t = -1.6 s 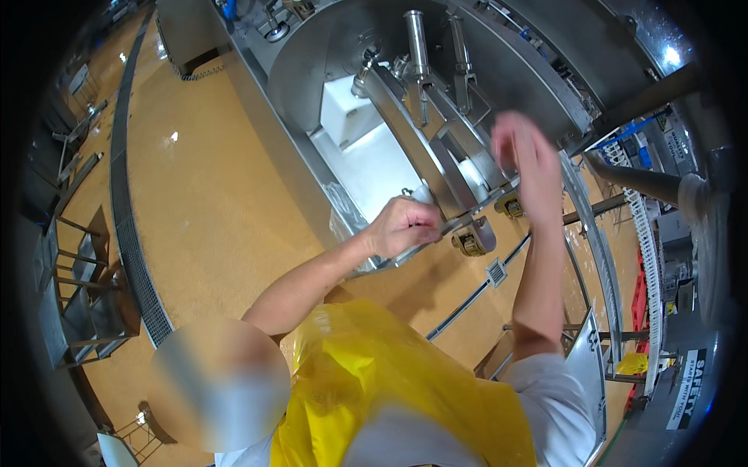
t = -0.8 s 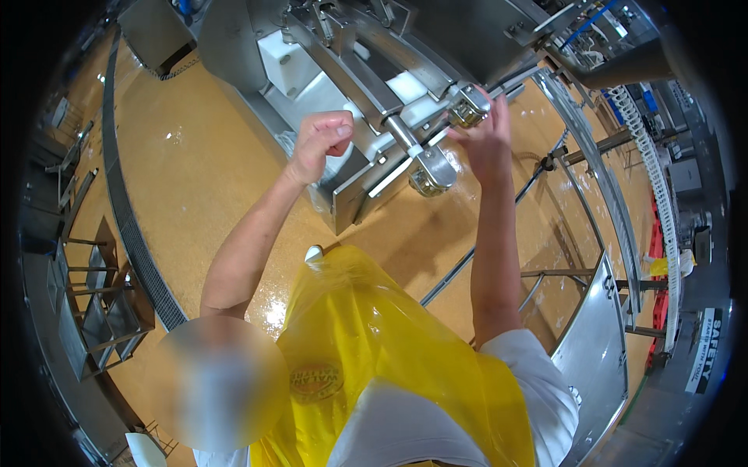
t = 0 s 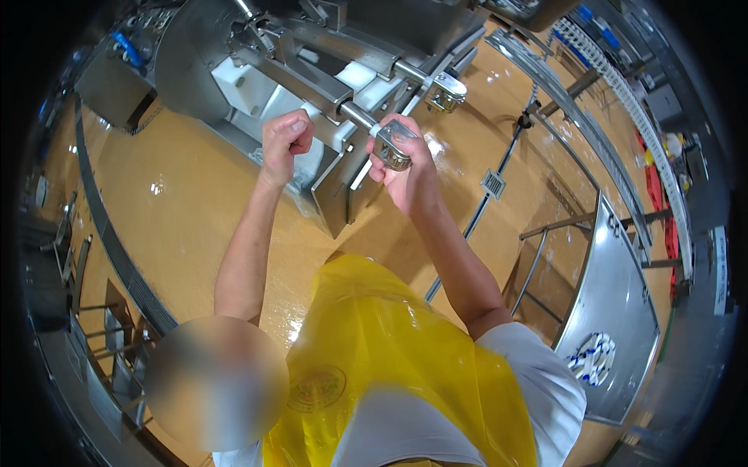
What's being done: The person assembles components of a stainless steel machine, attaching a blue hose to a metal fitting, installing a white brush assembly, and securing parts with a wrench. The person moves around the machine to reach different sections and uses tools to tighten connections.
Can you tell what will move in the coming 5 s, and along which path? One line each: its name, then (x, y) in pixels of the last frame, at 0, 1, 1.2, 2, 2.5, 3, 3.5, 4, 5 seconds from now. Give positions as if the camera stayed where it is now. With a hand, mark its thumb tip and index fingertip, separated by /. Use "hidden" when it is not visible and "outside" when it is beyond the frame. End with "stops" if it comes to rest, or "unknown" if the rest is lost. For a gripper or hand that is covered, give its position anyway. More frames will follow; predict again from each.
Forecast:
white finned chain loop with blue clips: hidden (611, 379) (611, 379) (606, 354) (609, 375) (384, 463) (435, 430) (553, 288) (392, 40)
left hand: (299, 122)/(296, 141) (259, 125)/(269, 124) (294, 236)/(298, 238) (363, 362)/(350, 355) (451, 352)/(434, 318) (282, 299)/(281, 278) (188, 284)/(229, 252) (360, 339)/(359, 330) outside
right hand: (401, 133)/(385, 122) (474, 370)/(481, 373) (539, 356)/(550, 360) (643, 359)/(648, 362) (626, 389)/(636, 362) (559, 336)/(511, 336) (569, 228)/(535, 225) (672, 287)/(669, 254) (457, 112)/(452, 101)

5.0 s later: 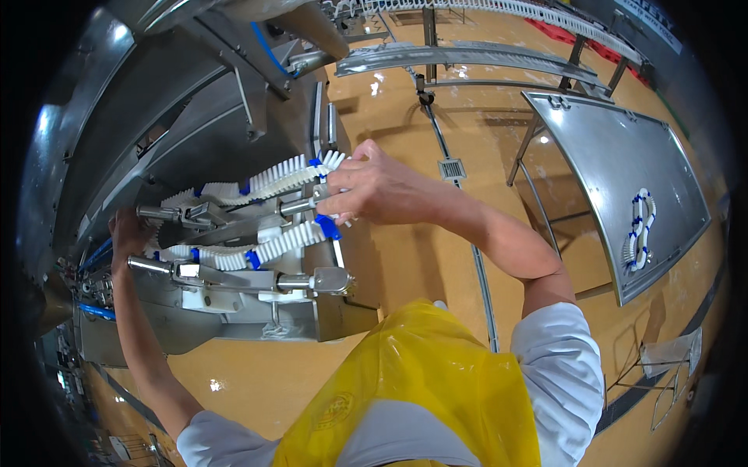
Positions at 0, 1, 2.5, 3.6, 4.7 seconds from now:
white finned chain loop with blue clips: (251, 216) (273, 214) (287, 226) (279, 226) (265, 231)
left hand: (148, 228)/(139, 212) (174, 230)/(167, 220) (170, 258)/(164, 246) (163, 249)/(162, 247) (169, 230)/(163, 240)
right hand: (341, 214)/(330, 211) (347, 213)/(340, 198) (349, 183)/(318, 197) (372, 173)/(340, 186) (371, 165)/(350, 184)

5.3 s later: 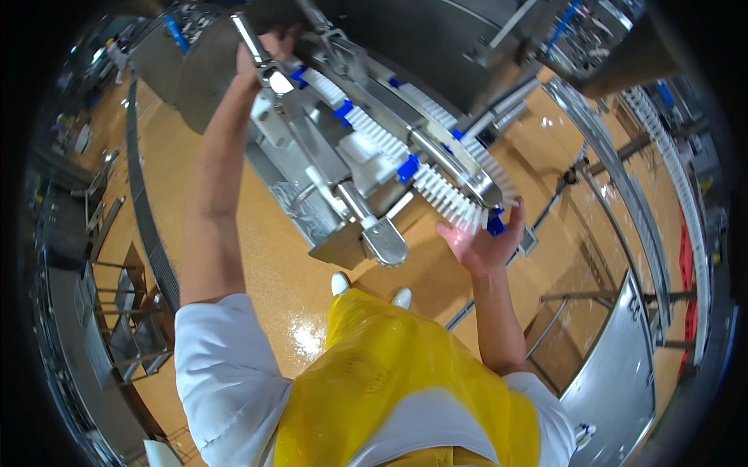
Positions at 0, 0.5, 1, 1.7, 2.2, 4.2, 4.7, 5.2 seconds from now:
white finned chain loop with blue clips: (403, 152) (407, 149) (404, 135) (402, 133) (408, 135) (395, 120) stops
steel tension lever handle: (313, 14) (313, 14) (306, 23) (311, 23) (321, 37) (306, 33) stops
left hand: (298, 36)/(289, 28) (287, 29)/(288, 15) outside outside (365, 10)/(355, 15) (206, 61)/(211, 69) (208, 61)/(210, 76) (215, 60)/(218, 63)
right hand: (524, 201)/(478, 175) (519, 201)/(477, 174) (516, 207)/(483, 181) (517, 214)/(487, 188) (517, 221)/(494, 197) outside/(395, 36) (481, 102)/(496, 130) (446, 89)/(465, 106)

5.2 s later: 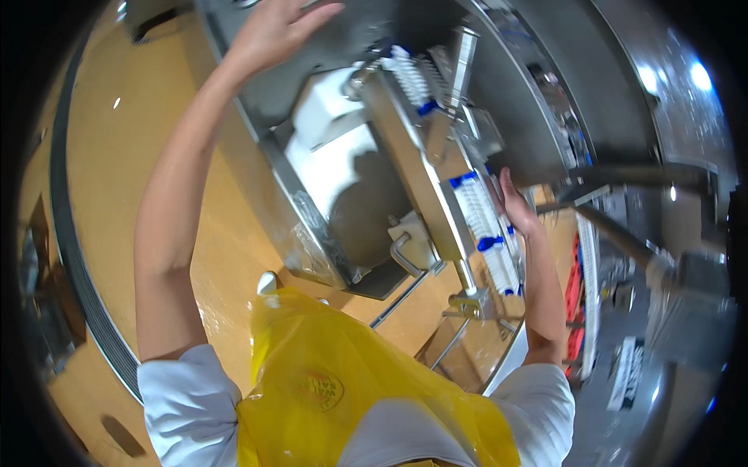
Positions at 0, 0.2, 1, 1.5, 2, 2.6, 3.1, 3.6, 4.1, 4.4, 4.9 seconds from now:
white finned chain loop with blue clips: (494, 427) (494, 427) (494, 427) (488, 426) (526, 429) outside (395, 344) (450, 183) (421, 210) (404, 202) (405, 198)
left hand: (335, 13)/(315, 13) (304, 3)/outside (338, 333)/(340, 324) (279, 351)/(270, 343) (400, 389)/(406, 371) (398, 448)/(433, 422) (530, 25)/(453, 6) outside (358, 83)/(367, 30) (359, 77)/(358, 47) (399, 35)/(419, 22)
right hand: (502, 172)/(492, 178) (528, 235)/(530, 225) (428, 418)/(434, 419) (466, 427)/(452, 434) (545, 441)/(550, 442) outside/(473, 455) (463, 435)/(453, 393) (564, 273)/(553, 269) (558, 314)/(539, 309) (538, 327)/(522, 323) (510, 332)/(504, 322)

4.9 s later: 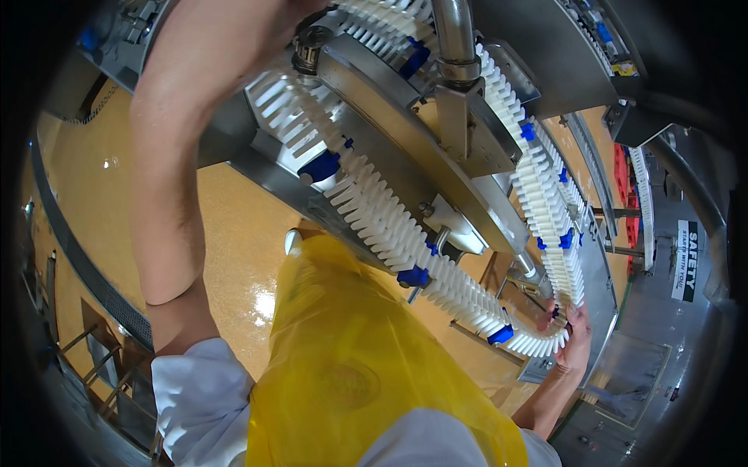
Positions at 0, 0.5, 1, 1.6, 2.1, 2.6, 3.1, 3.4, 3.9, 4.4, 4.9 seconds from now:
white finned chain loop with blue clips: (432, 187) (439, 189) (440, 187) (427, 190) (452, 171) (444, 170) (443, 182) (453, 204) (493, 228) (476, 225) (435, 201)
left hand: outside (338, 1)/outside (339, 21)/outside (329, 14)/outside outside outside (293, 9)/outside (299, 10)/outside outside outside (294, 76)/(308, 12)
right hand: (572, 304)/(565, 282) (577, 303)/(569, 277) (554, 282)/(549, 261) (559, 279)/(551, 258) (566, 266)/(559, 252) (561, 267)/(550, 250) (550, 268)/(535, 249) (552, 265)/(539, 246) (554, 249)/(536, 237) (554, 255)/(539, 240) (570, 271)/(563, 256)

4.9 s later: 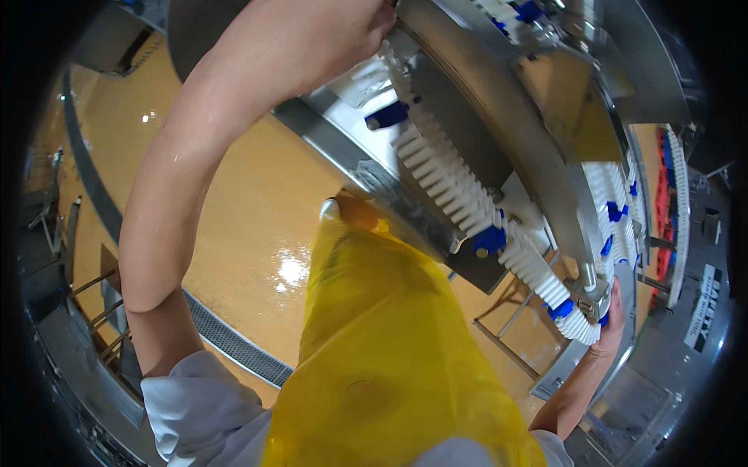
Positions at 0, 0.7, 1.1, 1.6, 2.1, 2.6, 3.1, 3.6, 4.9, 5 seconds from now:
white finned chain loop with blue clips: (503, 187) (478, 152) (468, 151) (470, 150) (496, 144) (543, 125) (559, 132) (548, 135) (514, 160) (512, 160)
left hand: (375, 1)/outside outside outside outside outside outside outside outside outside outside
right hand: (615, 293)/(610, 275) (615, 304)/(605, 289) (614, 308)/(602, 297) (605, 305)/(591, 290) (606, 306)/(586, 292) (612, 305)/(591, 295) (621, 295)/(598, 291) (612, 292)/(589, 288) (612, 287)/(606, 261) (611, 286)/(603, 260)

